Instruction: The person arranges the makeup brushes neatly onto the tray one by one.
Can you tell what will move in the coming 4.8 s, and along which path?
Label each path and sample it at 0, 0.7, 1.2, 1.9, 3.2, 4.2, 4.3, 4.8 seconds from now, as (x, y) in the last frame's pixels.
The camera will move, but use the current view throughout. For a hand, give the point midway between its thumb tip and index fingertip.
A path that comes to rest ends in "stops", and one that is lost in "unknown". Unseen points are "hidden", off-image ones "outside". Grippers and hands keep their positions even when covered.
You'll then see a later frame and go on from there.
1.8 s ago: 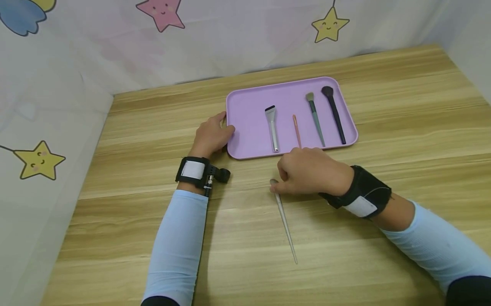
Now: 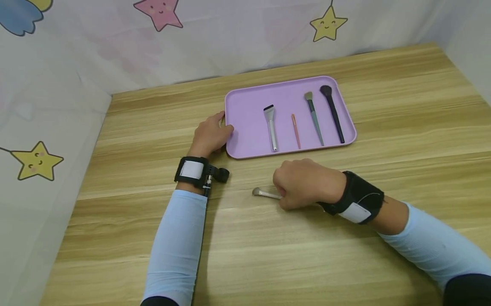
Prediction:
slim white makeup brush: (287, 199) (272, 173) (270, 159) (269, 153) (264, 144) (258, 138) (258, 138) (252, 138)
right hand: (284, 196) (264, 171) (263, 158) (262, 149) (255, 138) (249, 134) (248, 133) (243, 134)

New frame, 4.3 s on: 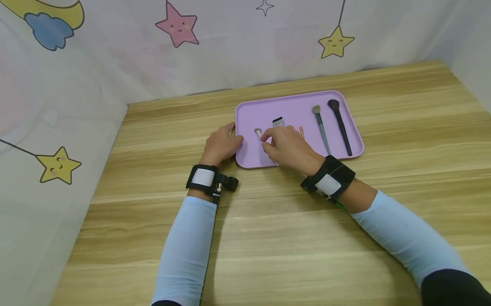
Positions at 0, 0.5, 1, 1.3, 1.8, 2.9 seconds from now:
slim white makeup brush: (267, 148) (262, 148) (259, 143) (255, 140) stops
right hand: (258, 143) (253, 144) (249, 145) (247, 143) (248, 146) (249, 151)

